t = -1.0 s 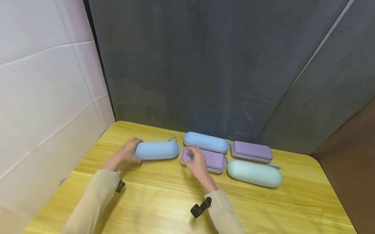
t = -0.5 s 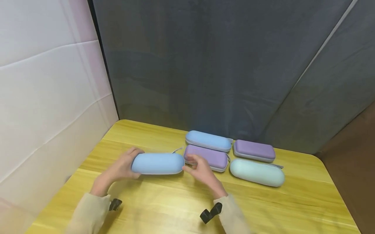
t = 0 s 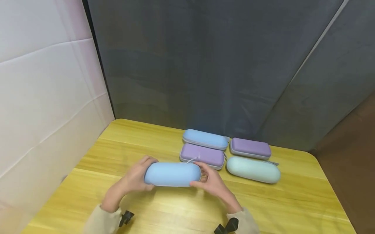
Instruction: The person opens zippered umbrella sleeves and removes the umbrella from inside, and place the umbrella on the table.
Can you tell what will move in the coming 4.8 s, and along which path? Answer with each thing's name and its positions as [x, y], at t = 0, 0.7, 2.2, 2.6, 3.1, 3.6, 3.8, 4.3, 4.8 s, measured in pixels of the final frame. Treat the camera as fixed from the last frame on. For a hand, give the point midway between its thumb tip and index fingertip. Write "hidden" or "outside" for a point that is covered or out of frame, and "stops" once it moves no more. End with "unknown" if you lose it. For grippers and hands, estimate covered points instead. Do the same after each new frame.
light blue oval zippered case: [173, 174] [195, 188] [197, 196] [196, 196] [194, 194] stops
left hand: [149, 172] [171, 184] [174, 190] [172, 190] [169, 188] stops
right hand: [185, 171] [208, 175] [209, 185] [208, 185] [214, 188] [218, 196] [219, 197] [218, 207] [215, 211]

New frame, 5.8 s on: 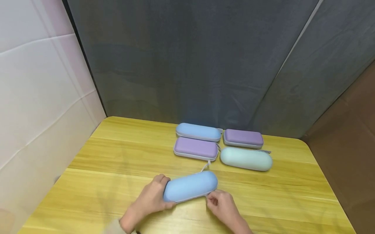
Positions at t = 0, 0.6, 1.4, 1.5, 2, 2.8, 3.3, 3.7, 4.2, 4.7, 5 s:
light blue oval zippered case: [190, 187] [191, 191] [186, 198] [186, 198] [185, 198] [189, 200] [192, 199] [195, 198] [197, 195] stops
left hand: [165, 191] [168, 205] [182, 168] [185, 172] [184, 174] [179, 176] [175, 176] [173, 178] [170, 183] stops
right hand: [200, 200] [196, 203] [196, 197] [196, 198] [195, 196] [197, 200] [203, 202] [210, 207] [217, 208] stops

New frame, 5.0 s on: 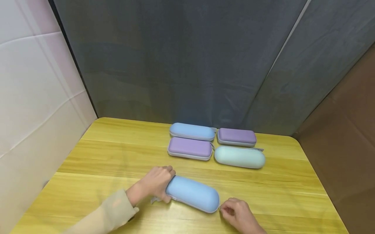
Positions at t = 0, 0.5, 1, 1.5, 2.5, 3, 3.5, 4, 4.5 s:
right hand: [212, 209] [214, 206] [214, 209] [211, 212] [212, 208] [211, 208] [196, 209] [178, 210] [180, 200]

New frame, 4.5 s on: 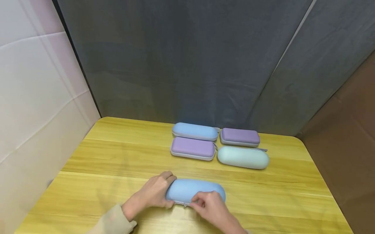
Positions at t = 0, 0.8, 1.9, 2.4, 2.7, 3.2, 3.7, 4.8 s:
light blue oval zippered case: [196, 192] [196, 193] [196, 194] [194, 194] [192, 193] [187, 194] [188, 193] [116, 188]
folded blue umbrella: hidden hidden hidden hidden [201, 197] [198, 196] [200, 195] [248, 193]
left hand: [167, 189] [168, 174] [189, 163] [188, 174] [181, 171] [174, 176] [178, 177] [101, 175]
right hand: [183, 200] [205, 201] [194, 206] [200, 193] [192, 184] [187, 181] [192, 176] [241, 174]

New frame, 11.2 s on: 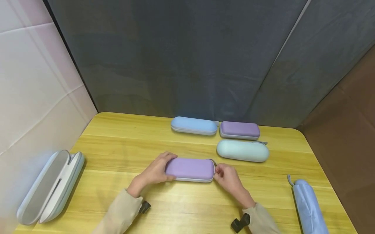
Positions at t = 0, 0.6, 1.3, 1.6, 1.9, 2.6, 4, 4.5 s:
purple rectangular zippered case: [190, 170] [189, 169] [192, 172] [190, 174] [189, 175] [185, 180] [188, 184] [188, 183]
left hand: [169, 166] [169, 167] [173, 178] [174, 180] [177, 180] [180, 163] [166, 177] [166, 177]
right hand: [209, 173] [209, 178] [193, 185] [192, 183] [193, 184] [191, 186] [206, 192] [203, 200]

